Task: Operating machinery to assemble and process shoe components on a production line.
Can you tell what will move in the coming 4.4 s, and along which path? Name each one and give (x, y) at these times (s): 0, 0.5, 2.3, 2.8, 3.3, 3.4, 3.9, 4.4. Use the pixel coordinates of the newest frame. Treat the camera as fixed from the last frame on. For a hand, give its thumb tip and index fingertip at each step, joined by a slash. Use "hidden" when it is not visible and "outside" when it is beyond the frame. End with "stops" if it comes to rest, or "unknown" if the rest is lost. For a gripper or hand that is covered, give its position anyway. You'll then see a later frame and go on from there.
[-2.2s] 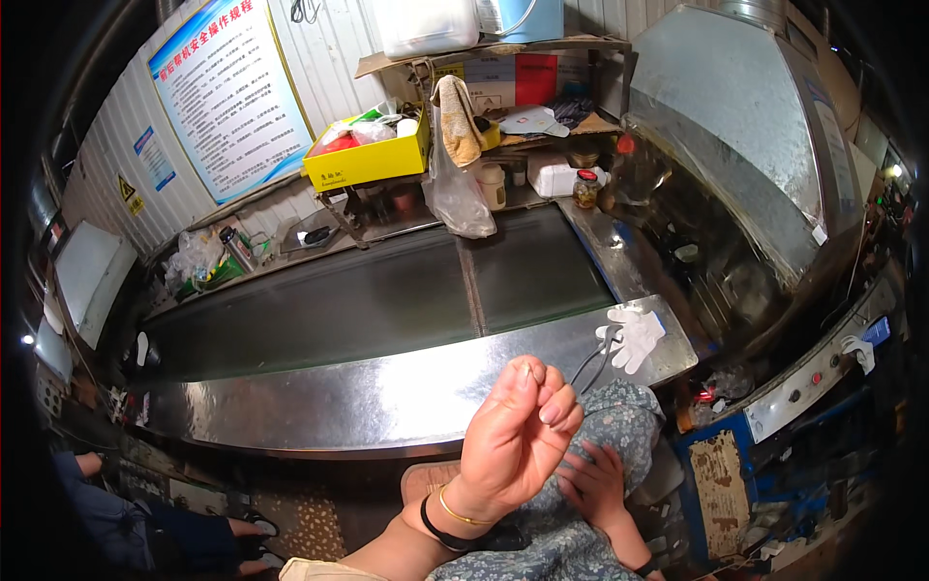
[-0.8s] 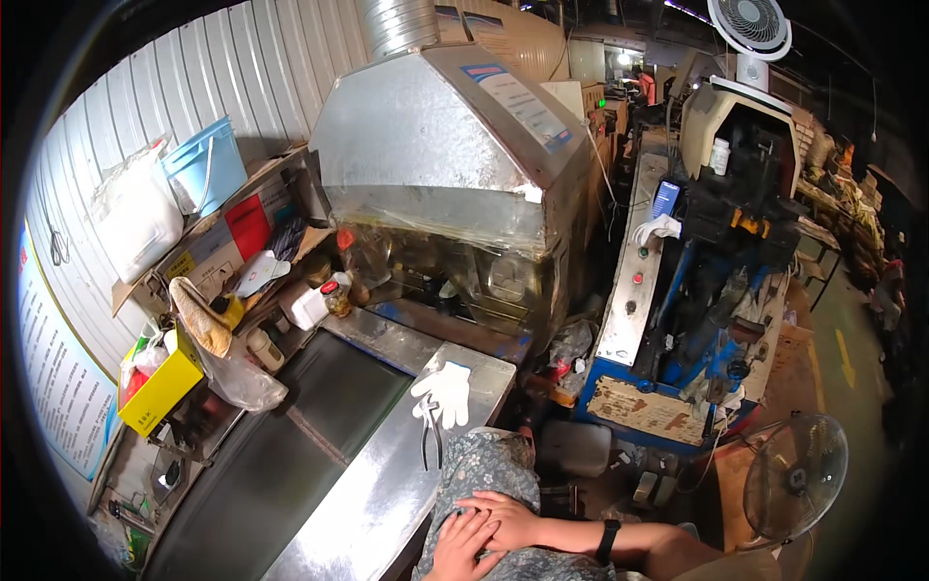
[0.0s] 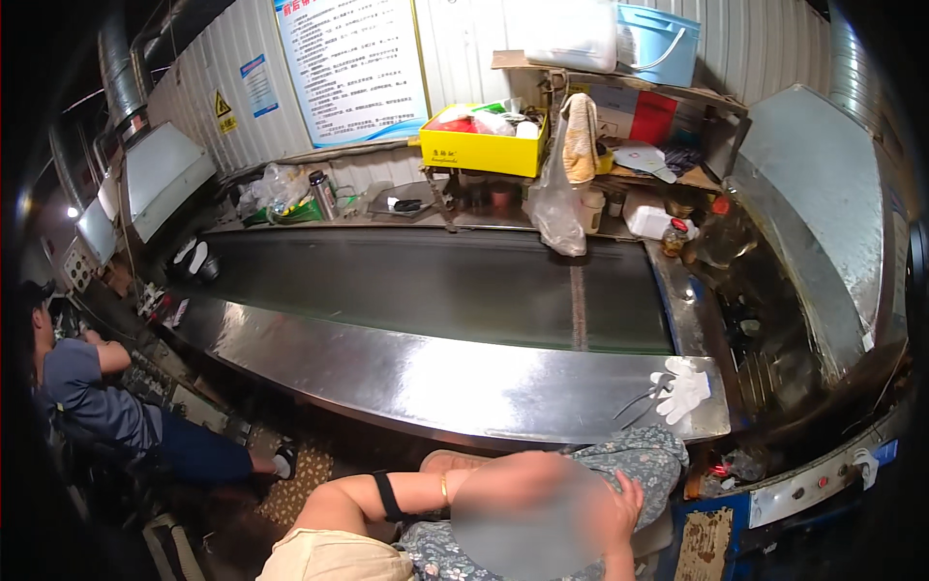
black shoe with white insole: hidden (233, 315) (645, 487) (644, 507) (624, 513) (625, 511) (627, 501) (626, 503)
left hand: (544, 507)/(569, 472) (464, 439)/(468, 411) (554, 531)/(576, 470) (650, 491)/(670, 448) (646, 489)/(660, 456) (647, 486)/(660, 454) (623, 456)/(624, 445) (607, 463)/(619, 454)
right hand: (588, 503)/(588, 496) (589, 505)/(588, 498) (683, 444)/(703, 425) (654, 497)/(667, 478) (644, 517)/(622, 513) (633, 510)/(637, 511) (624, 511)/(656, 492) (622, 518)/(658, 499)

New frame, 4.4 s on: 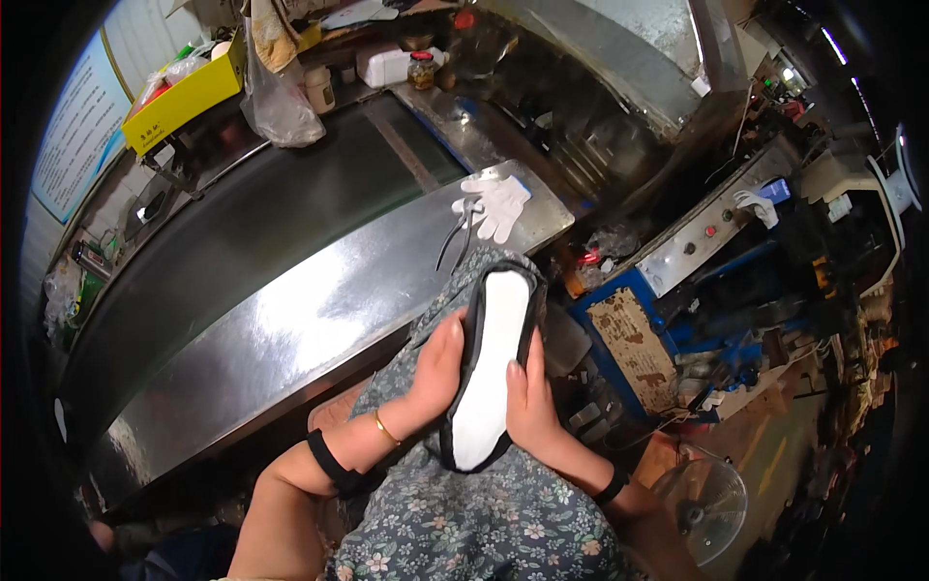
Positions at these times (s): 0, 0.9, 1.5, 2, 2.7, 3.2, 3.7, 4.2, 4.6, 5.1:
black shoe with white insole: (491, 366) (497, 342) (501, 356) (621, 378) (606, 105) hidden hidden hidden hidden hidden
left hand: (453, 325)/(462, 306) (507, 301)/(519, 285) (517, 345)/(514, 287) (565, 401)/(608, 357) (462, 275)/(457, 251) (462, 276)/(458, 252) (510, 405)/(516, 370) (516, 408)/(524, 379) (519, 408)/(526, 376) (507, 404)/(516, 367)
right hand: (511, 370)/(536, 328) (518, 294)/(500, 289) (520, 314)/(511, 285) (647, 358)/(608, 359) (592, 172)/(605, 168) (486, 333)/(476, 322) (456, 369)/(465, 368) (460, 343)/(471, 344) (462, 345)/(472, 347) (461, 356)/(473, 358)

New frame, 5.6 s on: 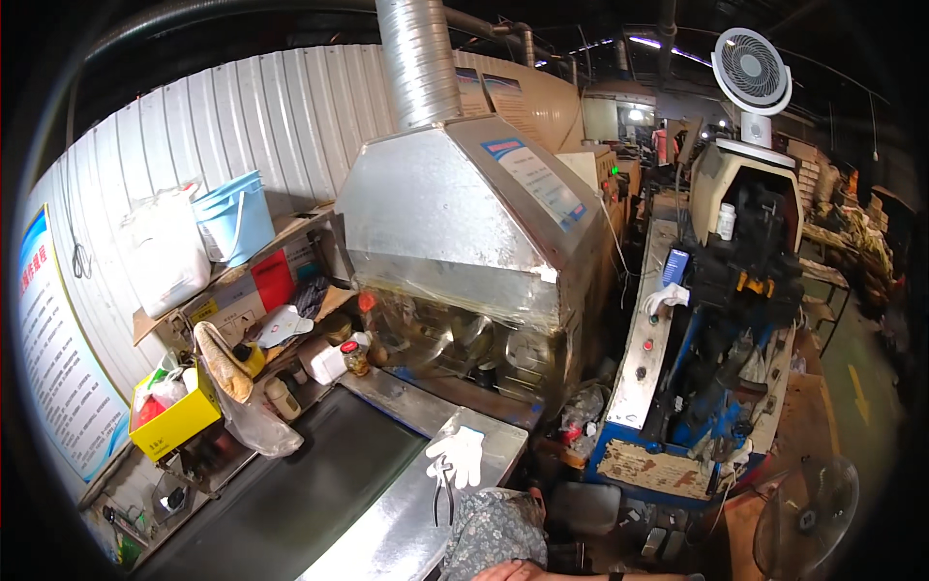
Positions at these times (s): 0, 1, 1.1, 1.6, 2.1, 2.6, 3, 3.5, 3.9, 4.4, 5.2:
black shoe with white insole: hidden hidden hidden hidden outside outside outside outside (519, 580) (500, 570) (504, 577)
left hand: outside/(525, 570) outside/(523, 569) outside/(523, 568) (460, 580)/(458, 566) outside outside outside (494, 559)/(471, 519) (506, 545)/(482, 519) (440, 535)/(460, 518) (450, 520)/(475, 512)
right hand: (476, 580)/(489, 577) (481, 580)/(494, 577) (482, 580)/(495, 577) outside (504, 580)/(529, 577) outside/(520, 580) outside (536, 560)/(529, 543) (519, 559)/(529, 553) (516, 574)/(519, 546) outside/(526, 553)

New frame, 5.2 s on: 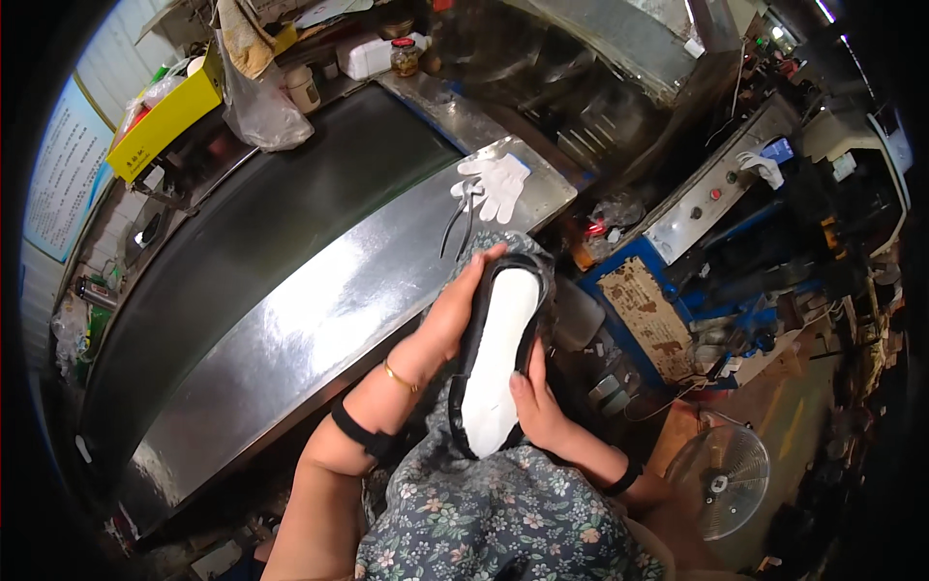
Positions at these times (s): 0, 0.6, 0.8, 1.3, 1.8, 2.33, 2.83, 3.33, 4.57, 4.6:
black shoe with white insole: (498, 356) (496, 366) (494, 367) (496, 369) (496, 358) (571, 391) (544, 372) (601, 135) hidden hidden
left hand: (471, 252)/(501, 254) (521, 278)/(533, 266) (522, 278)/(529, 262) (537, 337)/(542, 266) (471, 402)/(463, 378) (478, 462)/(490, 429) (471, 345)/(471, 325) (491, 354)/(492, 340) (556, 385)/(566, 372) (566, 391)/(578, 376)
right hand: (513, 378)/(537, 333) (529, 269)/(510, 261) (538, 278)/(521, 263) (536, 282)/(518, 259) (521, 256)/(512, 252) (665, 322)/(626, 311) (631, 394)/(604, 383) (560, 167)/(575, 163) (690, 340)/(683, 354) (691, 341)/(683, 355)

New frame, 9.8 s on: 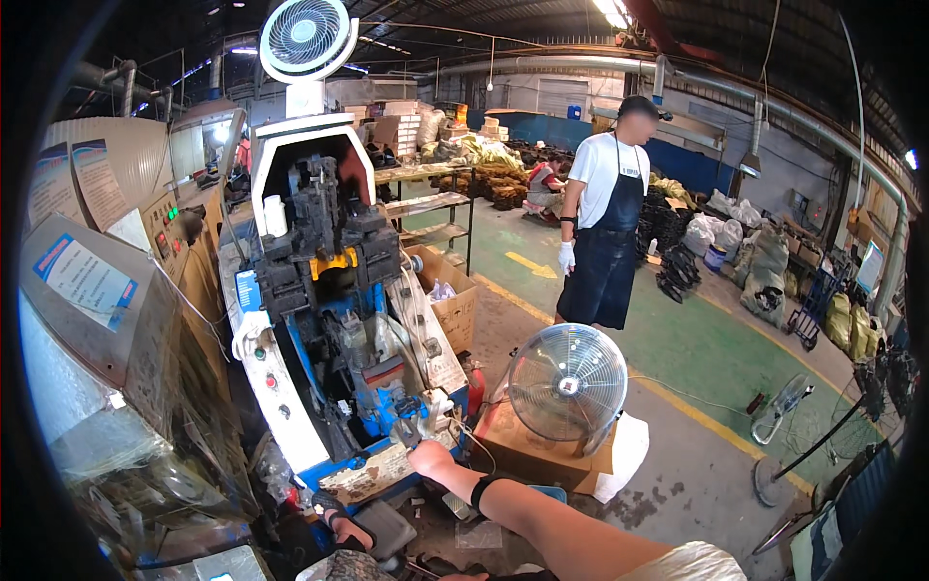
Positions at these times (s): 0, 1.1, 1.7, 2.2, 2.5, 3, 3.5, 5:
left hand: outside outside outside outside outside outside outside/(482, 580) outside

